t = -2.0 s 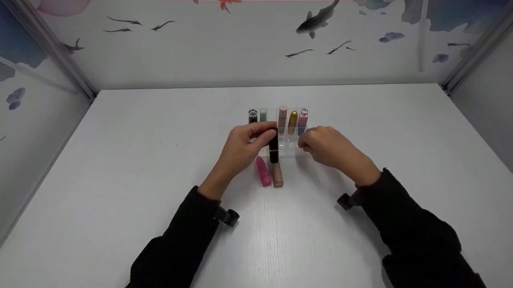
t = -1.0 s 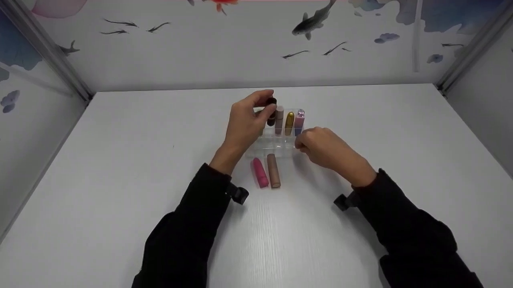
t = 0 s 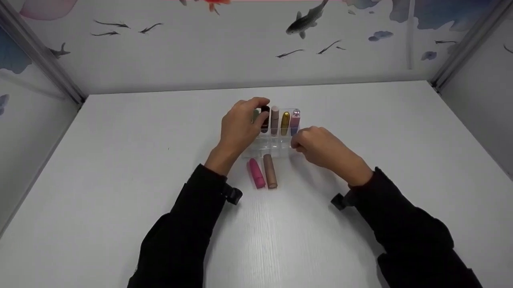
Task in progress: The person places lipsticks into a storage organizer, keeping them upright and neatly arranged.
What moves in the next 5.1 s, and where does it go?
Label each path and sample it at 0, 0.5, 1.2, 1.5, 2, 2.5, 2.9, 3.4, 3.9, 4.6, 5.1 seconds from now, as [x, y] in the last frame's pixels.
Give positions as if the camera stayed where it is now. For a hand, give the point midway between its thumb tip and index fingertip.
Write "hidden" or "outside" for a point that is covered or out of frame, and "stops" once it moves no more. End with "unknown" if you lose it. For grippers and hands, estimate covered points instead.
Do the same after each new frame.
beige lipstick: [270, 171] [270, 171] [270, 171] [270, 171] [270, 171] [270, 171] [270, 171] [270, 171] [272, 173] [282, 175] [281, 177]
left hand: [272, 110] [270, 114] [270, 113] [267, 118] [251, 144] [248, 152] stops
right hand: [299, 150] [298, 150] [298, 150] [299, 149] [298, 150] [298, 150] [299, 150] [288, 154] [282, 170] stops

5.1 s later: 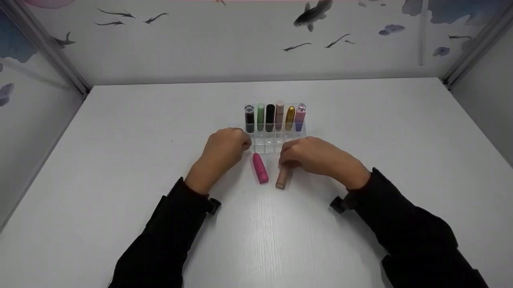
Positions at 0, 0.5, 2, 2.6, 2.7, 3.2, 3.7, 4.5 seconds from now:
beige lipstick: [284, 173] [281, 171] [273, 153] [274, 139] [274, 139] [273, 132] stops
right hand: [288, 166] [287, 165] [285, 152] [288, 139] [287, 139] [288, 135] [289, 131] [288, 129]

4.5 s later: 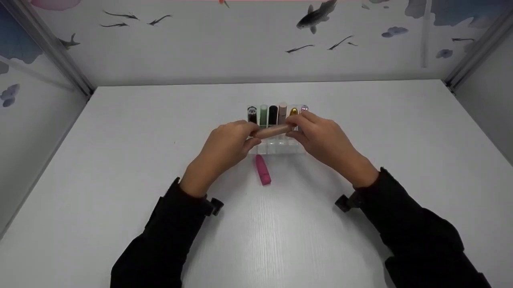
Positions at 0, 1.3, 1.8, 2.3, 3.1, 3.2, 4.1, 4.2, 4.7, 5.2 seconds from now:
beige lipstick: [273, 130] [275, 131] [281, 135] [284, 139] [286, 141] [286, 141] [286, 142] [285, 142] [289, 137] [300, 123]
left hand: [263, 139] [269, 146] [279, 155] [284, 162] [285, 164] [285, 163] [284, 164] [285, 164] [288, 161] [275, 149]
right hand: [291, 131] [288, 125] [289, 125] [285, 126] [285, 127] [284, 128] [284, 129] [285, 129] [289, 123] [303, 107]

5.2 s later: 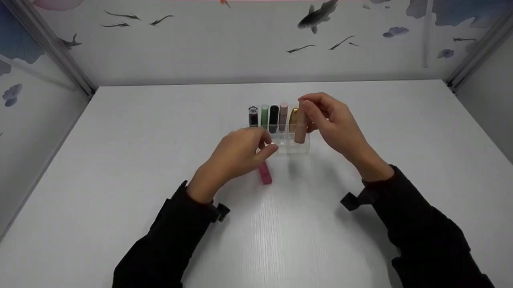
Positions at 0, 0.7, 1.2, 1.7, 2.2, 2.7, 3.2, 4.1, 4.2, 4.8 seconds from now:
left hand: [277, 149] [257, 145] [256, 145] stops
right hand: [304, 106] [307, 106] [309, 113] [308, 119] [308, 121] [309, 122] [310, 120] [307, 140] [307, 144] [307, 149]

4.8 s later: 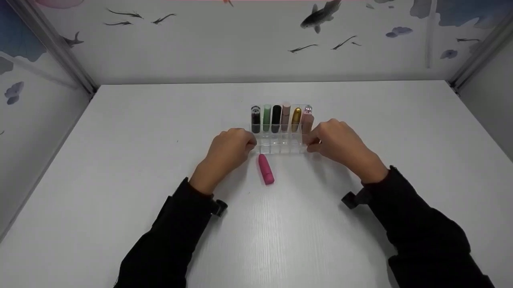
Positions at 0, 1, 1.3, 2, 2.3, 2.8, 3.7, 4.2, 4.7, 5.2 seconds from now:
hot pink lipstick: [266, 170] [266, 170] [266, 170] [266, 170] [268, 170] [268, 168] [278, 137] [277, 130] stops
left hand: [257, 148] [256, 148] [258, 146] [270, 161] [270, 165] [267, 167] [278, 143] [275, 135] stops
right hand: [309, 149] [309, 148] [308, 148] [309, 148] [309, 148] [309, 148] [308, 149] [310, 148] [308, 145] [292, 135]

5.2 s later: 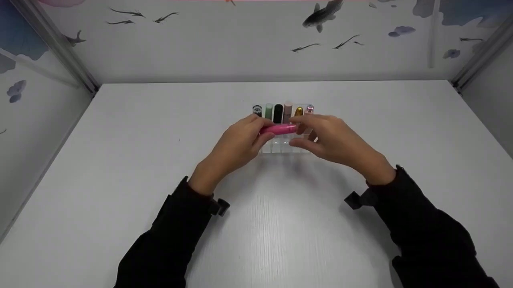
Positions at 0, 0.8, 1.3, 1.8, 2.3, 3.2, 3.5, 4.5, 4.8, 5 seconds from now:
hot pink lipstick: [280, 129] [281, 130] [282, 130] [283, 133] [283, 136] [281, 138] [282, 138] [263, 119] [259, 121] [257, 121]
left hand: [278, 135] [277, 137] [279, 135] [284, 136] [287, 135] [287, 135] [288, 135] [269, 117] [265, 118] [263, 119]
right hand: [294, 135] [297, 135] [295, 137] [290, 144] [289, 153] [284, 158] [285, 158] [310, 149] stops

